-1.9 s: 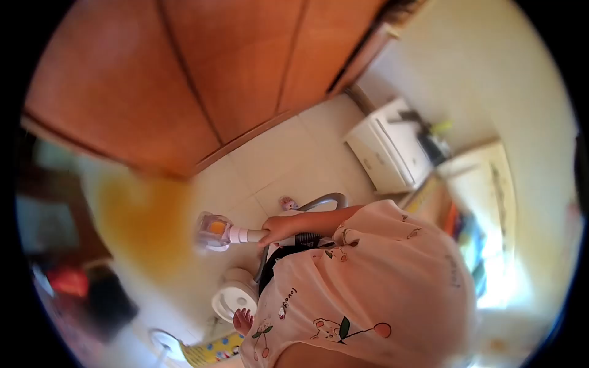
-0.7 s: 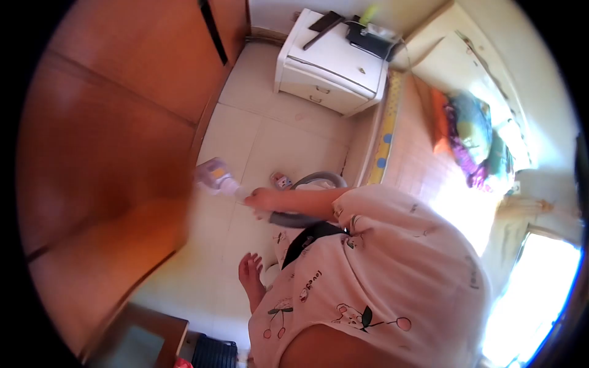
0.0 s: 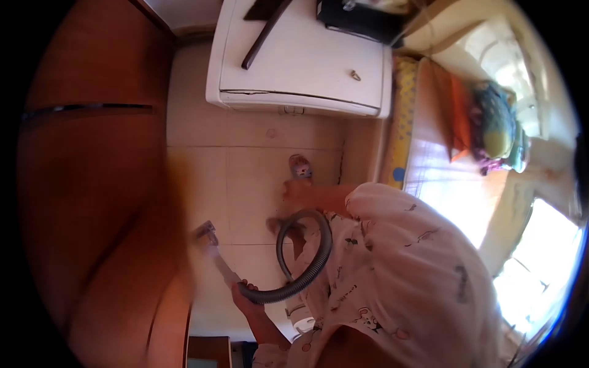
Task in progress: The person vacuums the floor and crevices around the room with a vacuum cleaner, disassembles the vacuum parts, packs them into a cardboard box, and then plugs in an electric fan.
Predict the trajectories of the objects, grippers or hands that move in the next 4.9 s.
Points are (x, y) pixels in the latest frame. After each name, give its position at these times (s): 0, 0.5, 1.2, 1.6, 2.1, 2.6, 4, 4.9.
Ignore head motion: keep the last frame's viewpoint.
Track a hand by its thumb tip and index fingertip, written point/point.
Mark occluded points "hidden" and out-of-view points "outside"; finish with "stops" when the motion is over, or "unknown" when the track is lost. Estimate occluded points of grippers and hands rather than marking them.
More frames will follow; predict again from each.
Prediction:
clear lilac vacuum brush head: (204, 236) (234, 176) (256, 171) (294, 123) (321, 115) (382, 58) (386, 92) (331, 27)
gray vacuum hose with tube end: (281, 293) (267, 230) (328, 275) (382, 253) (399, 248) (401, 180) (402, 202) (361, 142)
small pink ring: (271, 133) (273, 133) (347, 77) (349, 72) (365, 76) (400, 118) (439, 102) (439, 102)
left hand: (232, 284)/(238, 281) (243, 220)/(249, 217) (294, 260)/(291, 254) (355, 238)/(333, 226) (374, 227)/(356, 220) (386, 136)/(376, 135) (392, 168)/(387, 165) (340, 103)/(355, 104)
right hand: (285, 196)/(286, 192) (273, 129)/(272, 124) (370, 72)/(373, 70) (381, 62)/(380, 64) (398, 59)/(392, 59) (429, 101)/(425, 102) (379, 124)/(376, 125) (324, 60)/(330, 63)

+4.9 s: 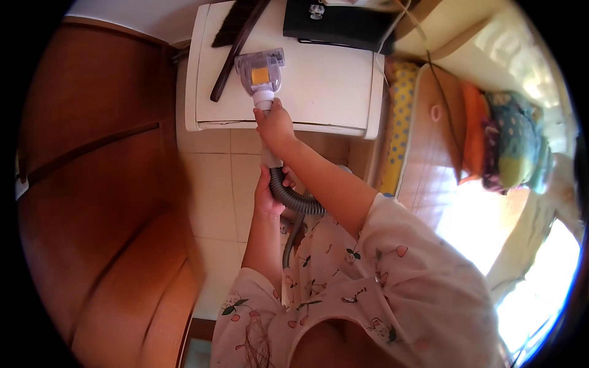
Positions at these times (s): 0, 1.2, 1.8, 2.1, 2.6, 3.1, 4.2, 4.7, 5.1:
clear lilac vacuum brush head: (260, 73) (206, 297) (204, 321) (202, 328) (192, 358) outside outside outside outside
gray vacuum hose with tube end: (287, 197) (279, 325) (246, 318) (242, 324) (255, 364) outside outside outside outside
left hand: (260, 165)/(282, 160) (227, 312)/(228, 302) (221, 330)/(219, 324) (220, 338)/(216, 332) (213, 366)/(208, 359) outside outside outside outside
right hand: (258, 110)/(270, 109) (245, 318)/(249, 313) (235, 333)/(234, 324) (236, 340)/(237, 333) (243, 361)/(246, 358) outside outside outside outside

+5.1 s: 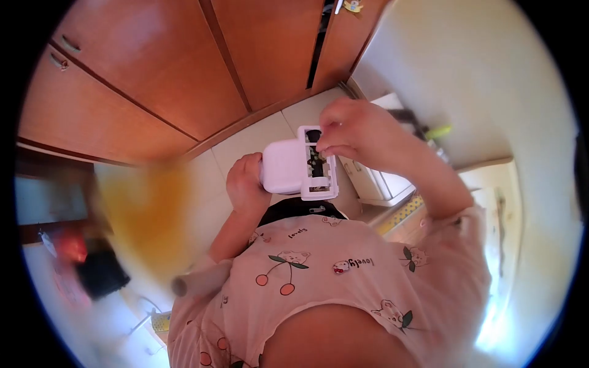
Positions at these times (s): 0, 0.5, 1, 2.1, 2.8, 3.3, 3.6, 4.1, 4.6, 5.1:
clear lilac vacuum brush head: (299, 166) (299, 157) (298, 150) (226, 197) (232, 192) (206, 181) (189, 167) (191, 132) (240, 69) (367, 21)
gray vacuum hose with tube end: (202, 281) (193, 268) (185, 256) (235, 319) (142, 345) (205, 306) (185, 294) (168, 246) (297, 112) (391, 73)
left hand: (264, 170)/(262, 158) (266, 160)/(266, 148) (263, 152)/(265, 140) (228, 223)/(220, 220) (230, 220)/(222, 216) (228, 206)/(219, 198) (223, 189)/(226, 181) (210, 142)/(214, 140) (248, 75)/(255, 78) (376, 31)/(377, 37)
right hand: (334, 153)/(328, 147) (318, 126)/(317, 124) (375, 70)/(369, 73) (214, 213)/(195, 214) (157, 350)/(146, 346) (244, 200)/(242, 190) (232, 201)/(235, 179) (185, 250)/(181, 247) (285, 97)/(282, 106) (392, 69)/(387, 78)

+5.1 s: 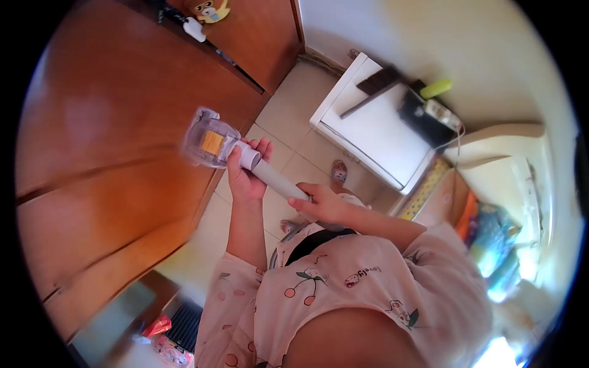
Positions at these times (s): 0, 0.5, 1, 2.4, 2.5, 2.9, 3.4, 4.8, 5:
clear lilac vacuum brush head: (211, 141) (272, 90) (291, 73) (312, 54) (311, 57) (329, 89) (299, 126) (273, 90) (274, 112)
gray vacuum hose with tube end: (296, 195) (350, 160) (373, 149) (371, 105) (367, 112) (375, 121) (326, 116) (301, 69) (302, 74)
dark brown long-handled brush: (374, 89) (374, 89) (374, 89) (342, 65) (342, 65) (366, 94) (387, 91) stops
left hand: (235, 148)/(246, 142) (299, 109)/(300, 106) (308, 86)/(309, 87) (330, 69)/(324, 64) (330, 72)/(324, 67) (347, 100)/(339, 97) (316, 145)/(318, 137) (288, 93)/(286, 96) (289, 116)/(286, 117)
right hand: (291, 202)/(296, 202) (334, 150)/(333, 161) (359, 127)/(358, 139) (364, 81)/(361, 89) (361, 91)/(358, 100) (374, 102)/(369, 109) (326, 89)/(319, 99) (298, 74)/(303, 75) (296, 78)/(303, 78)

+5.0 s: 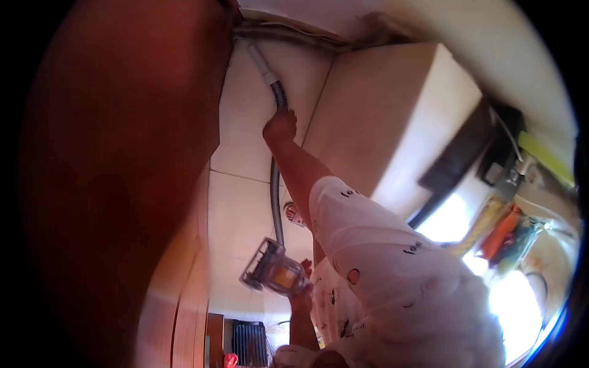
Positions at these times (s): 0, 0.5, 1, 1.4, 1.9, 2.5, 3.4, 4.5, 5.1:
clear lilac vacuum brush head: (275, 270) (276, 276) (288, 259) (292, 253) (293, 259) (297, 268) (300, 271) (292, 260) (297, 256)
gray vacuum hose with tube end: (280, 103) (277, 118) (256, 106) (263, 91) (264, 96) (273, 138) (271, 152) (252, 131) (256, 127)
left hand: (312, 285)/(301, 267) (309, 281)/(302, 266) (323, 273)/(314, 257) (326, 266)/(315, 250) (327, 274)/(317, 261) (328, 280)/(320, 267) (325, 285)/(318, 276) (319, 274)/(311, 263) (323, 272)/(316, 261)
right hand: (271, 119)/(285, 110) (271, 79)/(284, 71) (247, 52)/(260, 41) (254, 40)/(259, 33) (259, 35)/(263, 25) (255, 86)/(256, 72) (250, 101)/(248, 94) (245, 74)/(252, 59) (266, 77)/(282, 69)

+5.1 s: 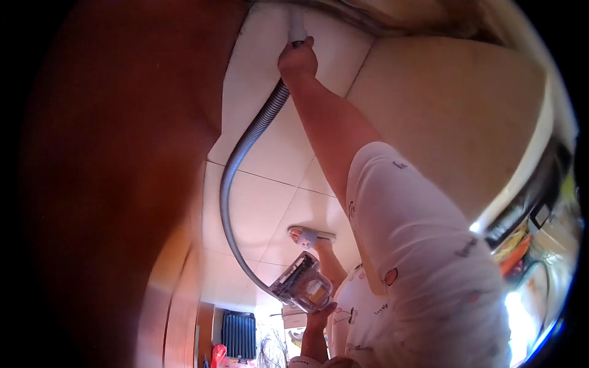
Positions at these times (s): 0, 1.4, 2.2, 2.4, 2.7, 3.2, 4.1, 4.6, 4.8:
clear lilac vacuum brush head: (304, 284) (293, 287) (299, 280) (301, 280) (307, 289) (302, 287) (293, 338) (276, 345) (295, 354)
gray vacuum hose with tube end: (266, 115) (271, 122) (268, 135) (257, 118) (269, 153) (274, 134) (283, 235) (312, 318) (331, 318)
left hand: (335, 306)/(327, 292) (323, 309)/(316, 293) (329, 300)/(323, 284) (334, 301)/(326, 284) (341, 309)/(332, 290) (333, 308)/(325, 294) (328, 349)/(315, 336) (321, 359)/(301, 349) (339, 366)/(316, 354)
right hand: (290, 46)/(312, 39) (274, 46)/(290, 40) (261, 74)/(274, 65) (263, 44)/(276, 46) (257, 85)/(269, 78) (266, 57)/(282, 52) (306, 183)/(339, 166) (304, 296)/(327, 265) (327, 294)/(348, 257)

